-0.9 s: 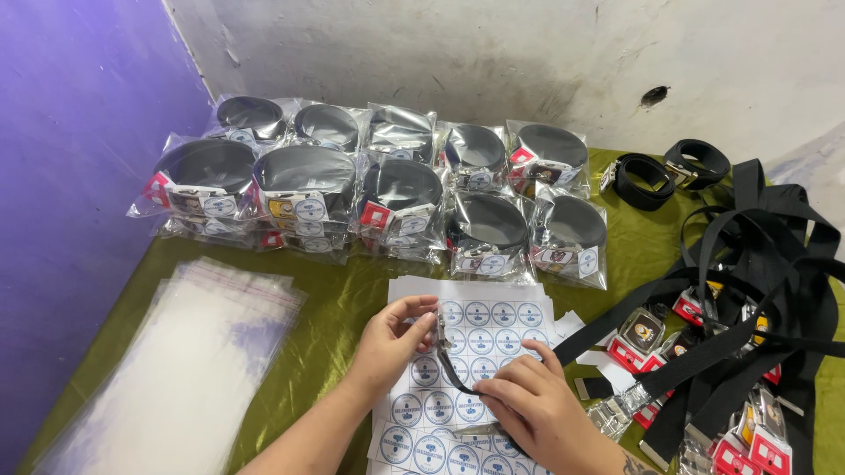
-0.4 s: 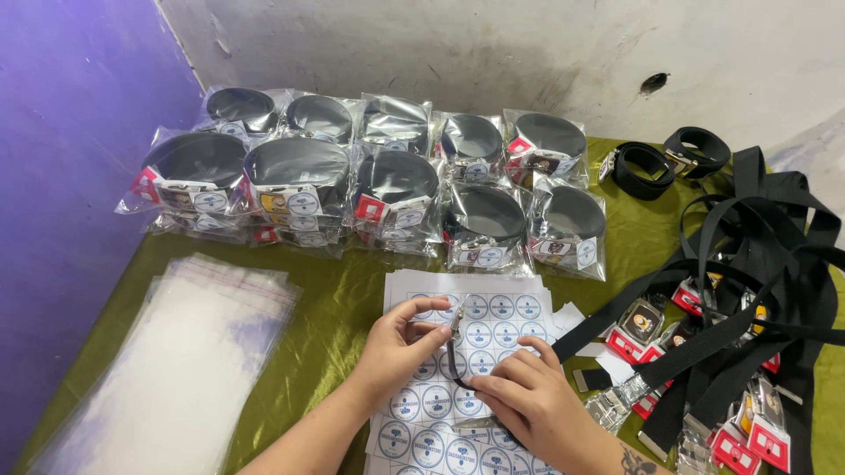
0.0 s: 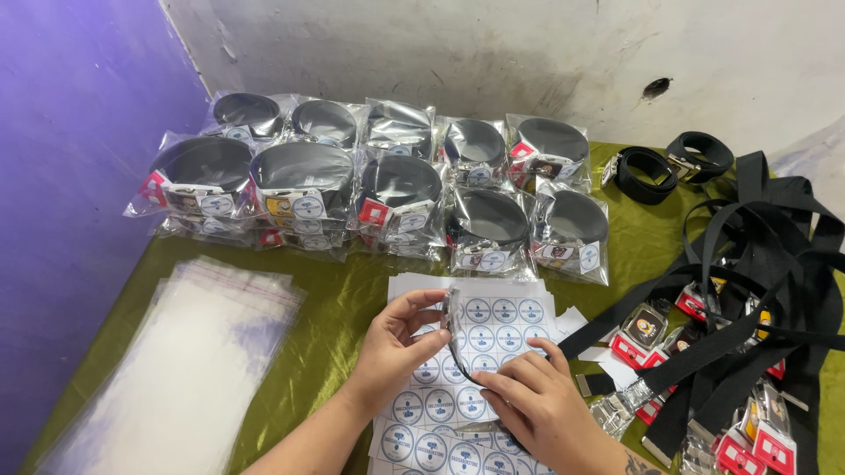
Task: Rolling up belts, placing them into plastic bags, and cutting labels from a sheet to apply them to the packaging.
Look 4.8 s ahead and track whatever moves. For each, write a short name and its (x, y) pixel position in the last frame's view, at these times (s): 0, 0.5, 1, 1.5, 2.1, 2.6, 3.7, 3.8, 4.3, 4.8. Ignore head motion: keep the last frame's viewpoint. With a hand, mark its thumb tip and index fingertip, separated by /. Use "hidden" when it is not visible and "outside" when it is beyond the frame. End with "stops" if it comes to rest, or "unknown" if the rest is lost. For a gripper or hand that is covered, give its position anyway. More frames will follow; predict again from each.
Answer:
black belt with silver buckle: (568, 351) (566, 353) (487, 382) (485, 393) (492, 405) (496, 389) (440, 438) (439, 463) (489, 394) (489, 396)
left hand: (444, 341)/(447, 297) (465, 365)/(467, 321) (445, 382)/(432, 377) (473, 392)/(465, 391) (484, 400)/(473, 400) (484, 386)/(473, 376) (443, 458)/(413, 450) (441, 446)/(416, 455) (481, 391)/(460, 390) (483, 399)/(468, 394)
right hand: (487, 396)/(475, 377) (480, 403)/(475, 394) (490, 391)/(491, 380) (496, 396)/(497, 388) (504, 405)/(500, 398) (521, 391)/(511, 378) (568, 369)/(551, 348) (567, 370)/(549, 351) (565, 374)/(530, 350) (553, 345)/(540, 323)

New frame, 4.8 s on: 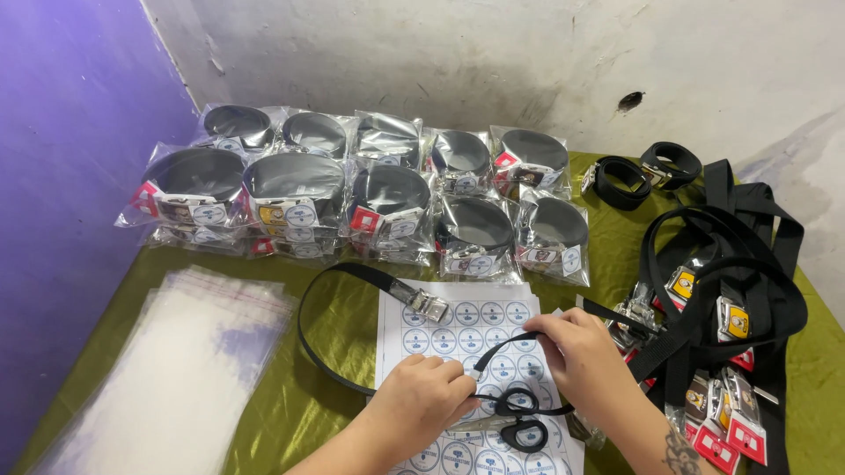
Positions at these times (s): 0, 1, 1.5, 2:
black belt with silver buckle: (481, 397) (452, 362) (463, 382) (450, 383)
black-handled scissors: (506, 421) (492, 428) (508, 452) (508, 452)
left hand: (476, 400)/(460, 396) (442, 368)/(432, 339) (441, 405)/(467, 379) (441, 357)/(439, 321)
right hand: (541, 346)/(528, 325) (499, 442)/(493, 425) (468, 367)/(475, 346) (473, 367)/(461, 339)

